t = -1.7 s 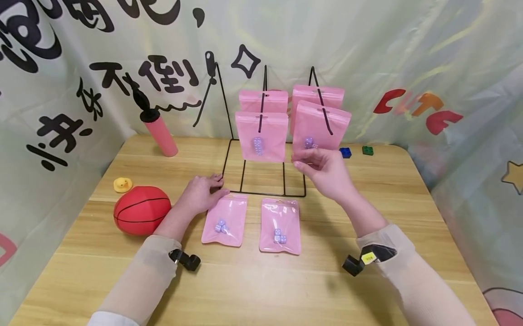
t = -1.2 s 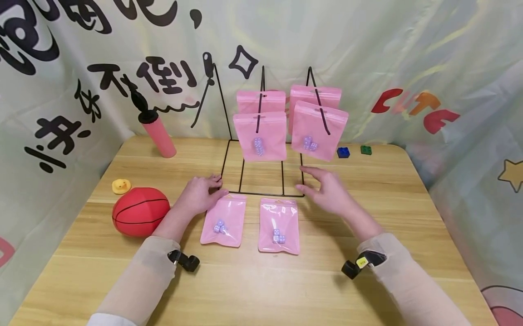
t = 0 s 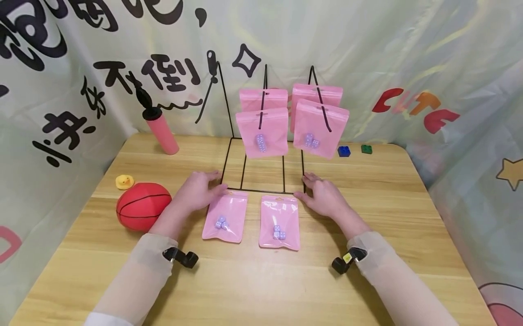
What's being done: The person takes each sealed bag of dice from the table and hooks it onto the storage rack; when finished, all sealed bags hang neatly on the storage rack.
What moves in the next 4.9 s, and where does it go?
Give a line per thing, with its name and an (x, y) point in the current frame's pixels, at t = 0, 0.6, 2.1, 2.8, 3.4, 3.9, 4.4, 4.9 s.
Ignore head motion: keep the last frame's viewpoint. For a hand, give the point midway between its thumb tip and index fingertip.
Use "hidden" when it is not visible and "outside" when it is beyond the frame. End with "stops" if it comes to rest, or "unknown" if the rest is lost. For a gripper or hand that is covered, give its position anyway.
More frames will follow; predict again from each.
pink sealed bag of dice: (226, 216) (226, 216) (226, 193) (210, 167) (197, 147) (201, 145) (207, 132) (209, 122)
left hand: (228, 180) (217, 194) (215, 193) (197, 166) (186, 146) (189, 142) (196, 131) (197, 121)

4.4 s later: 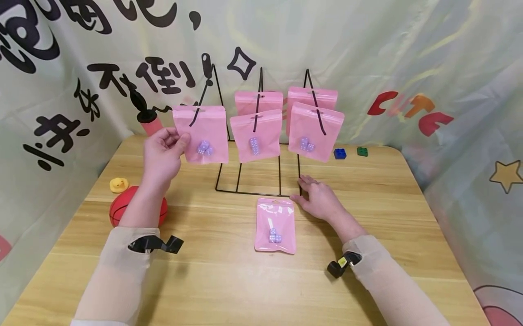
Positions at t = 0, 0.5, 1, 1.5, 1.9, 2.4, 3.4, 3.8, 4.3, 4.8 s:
pink sealed bag of dice: (202, 135) (205, 124) (206, 119) stops
pink sealed bag of dice: (275, 225) (275, 225) (275, 225) (275, 225) (275, 225) (275, 225) (275, 225) (276, 224) (269, 212) (255, 194)
left hand: (191, 133) (192, 124) (195, 117) (194, 119) (194, 133) (208, 166) (261, 219) (266, 221) (256, 210) (241, 196)

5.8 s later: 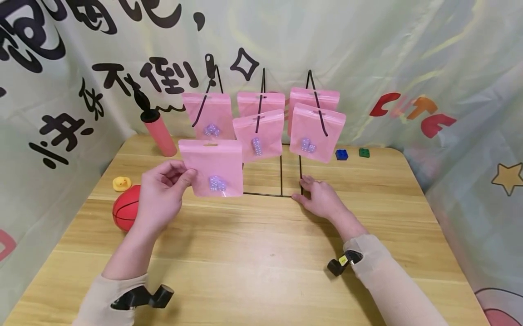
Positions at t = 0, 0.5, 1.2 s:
pink sealed bag of dice: (212, 168) (198, 157) (201, 147)
left hand: (198, 171) (184, 160) (187, 148)

